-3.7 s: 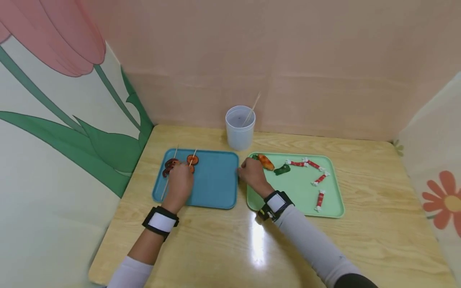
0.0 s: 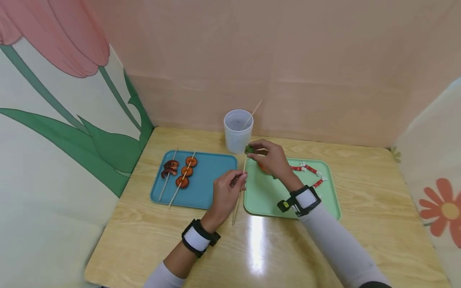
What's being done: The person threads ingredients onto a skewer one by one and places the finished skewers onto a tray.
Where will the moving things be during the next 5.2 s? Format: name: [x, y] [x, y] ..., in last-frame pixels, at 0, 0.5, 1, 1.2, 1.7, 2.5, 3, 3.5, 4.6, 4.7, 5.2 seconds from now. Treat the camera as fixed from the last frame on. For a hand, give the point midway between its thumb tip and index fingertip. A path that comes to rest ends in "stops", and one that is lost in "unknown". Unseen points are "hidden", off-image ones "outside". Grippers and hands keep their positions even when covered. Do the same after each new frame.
wooden skewer: [241, 186] [242, 185] [239, 178] [238, 175] [240, 175] [240, 172] [233, 176] [232, 179] [242, 180] [243, 180] [245, 175]
small green pepper piece: [249, 150] [249, 154] [248, 160] [247, 162] [248, 162] [241, 172] [233, 176] [232, 179] [242, 180] [242, 181] [245, 175]
orange toy chicken wing: [264, 169] [264, 169] [264, 169] [264, 169] [264, 169] [264, 169] [260, 164] [259, 159] [272, 139] [272, 140] [259, 149]
left hand: [259, 175] [262, 174] [262, 173] [261, 172] [262, 173] [250, 178] [243, 182] [241, 185] [252, 188] [252, 188] [257, 182]
right hand: [260, 150] [263, 154] [262, 160] [261, 162] [261, 161] [255, 173] [273, 167] [274, 162] [284, 134] [284, 134] [270, 145]

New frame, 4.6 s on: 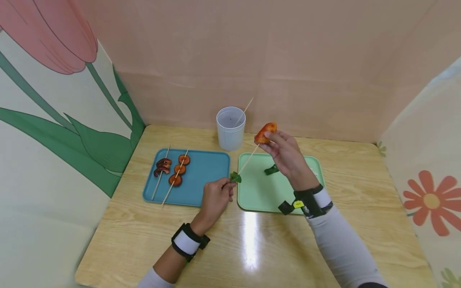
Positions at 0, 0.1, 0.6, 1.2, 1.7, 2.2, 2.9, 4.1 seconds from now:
wooden skewer: [236, 176] [236, 176] [239, 171] [235, 170] [223, 173] [221, 176] [236, 181] [236, 181]
small green pepper piece: [236, 177] [236, 177] [239, 171] [235, 170] [223, 173] [221, 177] [236, 182] [234, 182]
orange toy chicken wing: [265, 134] [266, 134] [253, 143] [244, 153] [230, 158] [228, 160] [247, 167] [245, 168]
long green pepper piece: [272, 170] [272, 170] [272, 170] [272, 170] [272, 170] [271, 170] [266, 145] [262, 147]
left hand: [245, 184] [246, 184] [251, 178] [247, 177] [235, 181] [234, 184] [248, 190] [246, 189]
right hand: [276, 130] [276, 130] [263, 141] [254, 154] [280, 164] [284, 171] [274, 149] [271, 150]

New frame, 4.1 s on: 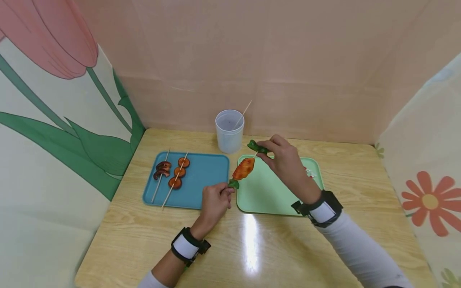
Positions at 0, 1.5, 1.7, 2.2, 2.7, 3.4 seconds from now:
wooden skewer: [235, 182] [234, 182] [229, 180] [198, 178] [192, 178] [191, 178]
small green pepper piece: [233, 184] [234, 183] [229, 182] [198, 179] [191, 180] [191, 181]
orange toy chicken wing: [243, 169] [243, 167] [237, 167] [201, 166] [195, 168] [195, 169]
long green pepper piece: [257, 147] [251, 150] [247, 149] [204, 154] [198, 157] [199, 158]
left hand: [245, 190] [244, 190] [239, 189] [211, 187] [204, 186] [203, 185]
right hand: [269, 152] [265, 154] [260, 153] [239, 176] [242, 179] [242, 181]

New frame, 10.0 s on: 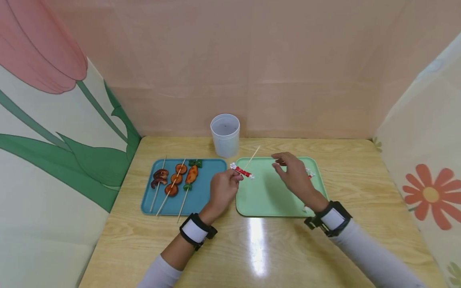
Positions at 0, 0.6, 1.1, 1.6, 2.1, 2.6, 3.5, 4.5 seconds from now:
red and white wrapped candy: [299, 165] [298, 164] [283, 153] [266, 149] [262, 154] [249, 166] [240, 166] [251, 172]
red and white wrapped candy: [310, 177] [310, 177] [310, 177] [310, 177] [310, 177] [310, 177] [310, 177] [287, 162]
right hand: [284, 162] [311, 165] [296, 156] [279, 153] [275, 157] [262, 169] [315, 172] [300, 168]

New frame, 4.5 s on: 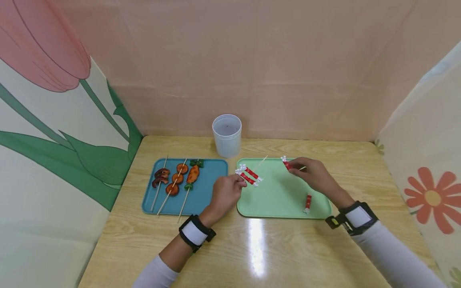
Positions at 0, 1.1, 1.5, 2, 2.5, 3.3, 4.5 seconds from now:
wooden skewer: [246, 178] [250, 179] [249, 177] [243, 177] [229, 173] [244, 184] [247, 185]
red and white wrapped candy: [247, 178] [251, 180] [249, 178] [244, 178] [230, 174] [245, 185] [248, 185]
red and white wrapped candy: [251, 173] [256, 175] [253, 172] [248, 172] [234, 169] [249, 180] [252, 181]
red and white wrapped candy: [287, 164] [268, 159] [257, 167] [253, 168] [238, 164] [254, 176] [258, 176]
red and white wrapped candy: [308, 202] [308, 202] [308, 202] [307, 203] [307, 203] [282, 165] [270, 161]
left hand: [255, 184] [260, 186] [259, 185] [253, 184] [242, 180] [256, 190] [258, 190]
right hand: [301, 169] [283, 164] [271, 170] [281, 170] [320, 203] [296, 171] [283, 166]

